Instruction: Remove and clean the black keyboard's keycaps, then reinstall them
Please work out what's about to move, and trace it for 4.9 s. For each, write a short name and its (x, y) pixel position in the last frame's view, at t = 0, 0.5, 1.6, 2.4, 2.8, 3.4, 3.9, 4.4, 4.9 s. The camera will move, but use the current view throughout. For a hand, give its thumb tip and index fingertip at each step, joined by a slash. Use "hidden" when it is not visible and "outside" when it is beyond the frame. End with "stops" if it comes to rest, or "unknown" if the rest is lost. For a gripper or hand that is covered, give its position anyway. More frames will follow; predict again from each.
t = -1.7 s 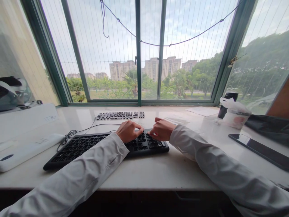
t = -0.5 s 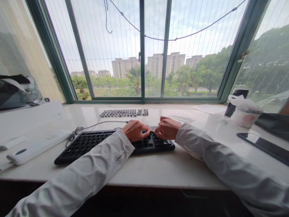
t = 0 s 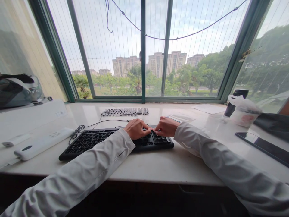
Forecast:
black keycap: hidden hidden hidden hidden hidden (149, 113) (149, 111) (151, 137) (150, 142)
left hand: (152, 130)/(151, 129) (152, 129)/(149, 130) (145, 120)/(143, 124) (142, 121)/(140, 125) (141, 123)/(138, 126) (141, 122)/(139, 124) (141, 121)/(140, 123) (150, 136)/(150, 134) (148, 141)/(151, 139)
right hand: (155, 131)/(158, 134) (154, 131)/(158, 134) (163, 118)/(162, 118) (155, 129)/(153, 128) (162, 118)/(162, 118) (148, 114)/(149, 112) (149, 113)/(151, 112) (152, 139)/(153, 137) (150, 145)/(151, 141)

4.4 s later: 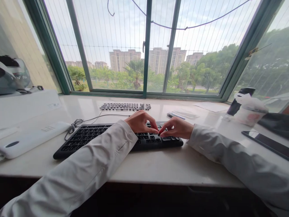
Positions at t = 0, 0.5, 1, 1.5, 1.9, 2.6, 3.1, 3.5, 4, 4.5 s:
black keycap: (159, 134) (158, 139) (157, 140) (158, 141) stops
left hand: (158, 133)/(157, 131) (155, 138)/(158, 136) (153, 138)/(157, 139) (153, 139)/(151, 143) (156, 139)/(150, 144) (159, 138)/(147, 141) (159, 139)/(146, 141) (157, 138)/(148, 140) (147, 119)/(141, 125) (141, 114)/(137, 118)
right hand: (160, 137)/(159, 134) (159, 142)/(158, 138) (158, 142)/(158, 138) (163, 144)/(163, 145) (163, 144)/(166, 147) (162, 143)/(169, 147) (161, 144)/(165, 146) (162, 143)/(161, 144) (162, 143)/(159, 144) (160, 118)/(160, 119)

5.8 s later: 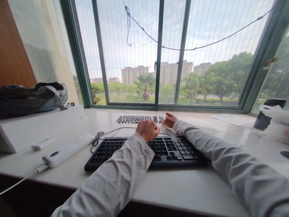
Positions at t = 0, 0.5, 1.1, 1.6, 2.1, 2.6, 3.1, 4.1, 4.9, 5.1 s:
black keycap: hidden (164, 122) (169, 129) (175, 151) (174, 155) (174, 156) (175, 156) (174, 159) (167, 158) (167, 158)
left hand: (159, 127)/(155, 131) (159, 128)/(155, 131) (169, 132)/(168, 132) (175, 153)/(174, 150) (173, 156)/(174, 155) (171, 155)/(171, 157) (171, 156)/(170, 160) (172, 157)/(159, 159) (164, 138)/(154, 145) (161, 133)/(153, 141)
right hand: (163, 123)/(165, 124) (164, 123)/(166, 124) (171, 130)/(170, 129) (177, 153)/(176, 153) (178, 157)/(175, 156) (180, 157)/(174, 155) (181, 159)/(179, 158) (179, 161)/(181, 164) (180, 161)/(176, 161) (180, 158)/(175, 158)

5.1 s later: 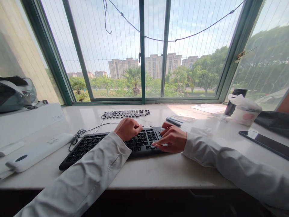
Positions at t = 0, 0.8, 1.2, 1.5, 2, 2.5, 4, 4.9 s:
black keycap: hidden (144, 113) (144, 113) (141, 125) (144, 148) (144, 148) (144, 149) (148, 147)
left hand: (142, 126)/(135, 134) (139, 122)/(135, 128) (138, 122)/(135, 127) (139, 122)/(134, 128) (138, 122)/(133, 129) (139, 122)/(134, 129) (141, 124)/(134, 131) (147, 145)/(149, 143)
right hand: (156, 146)/(153, 147) (145, 115)/(146, 113) (144, 114)/(145, 114) (144, 127)/(146, 124) (148, 149)/(149, 147) (149, 148)/(149, 147) (146, 149)/(157, 155) (148, 148)/(148, 145)

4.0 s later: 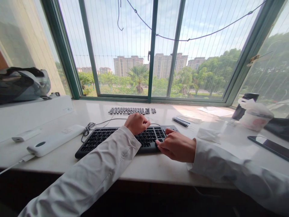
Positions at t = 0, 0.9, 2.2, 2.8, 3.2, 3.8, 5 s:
left hand: (150, 121)/(143, 128) (157, 142)/(158, 140) (156, 146)/(155, 148) (156, 141)/(155, 143) (148, 125)/(145, 128) (146, 123)/(144, 126) (147, 123)/(143, 127)
right hand: (157, 145)/(166, 152) (157, 144)/(157, 142) (158, 144)/(159, 147) (160, 142)/(158, 144) (165, 122)/(165, 125) (157, 113)/(158, 112) (156, 113)/(156, 113)

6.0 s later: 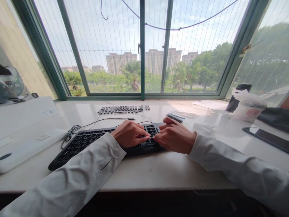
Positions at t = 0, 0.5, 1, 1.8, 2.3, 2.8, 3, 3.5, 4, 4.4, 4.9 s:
left hand: (149, 138)/(149, 139) (149, 140)/(149, 141) (148, 142)/(152, 142) (147, 143)/(150, 142) (147, 142)/(151, 141) (147, 143)/(150, 143) (146, 143)/(148, 145) (148, 142)/(143, 148) (148, 143)/(145, 146) (143, 125)/(138, 132) (140, 124)/(137, 129)
right hand: (156, 138)/(164, 143) (156, 139)/(162, 143) (158, 142)/(163, 145) (153, 140)/(152, 139) (153, 140)/(154, 139) (153, 140)/(152, 138) (153, 140)/(153, 139) (154, 141)/(157, 144) (156, 142)/(158, 145) (156, 140)/(154, 142) (161, 116)/(163, 120)

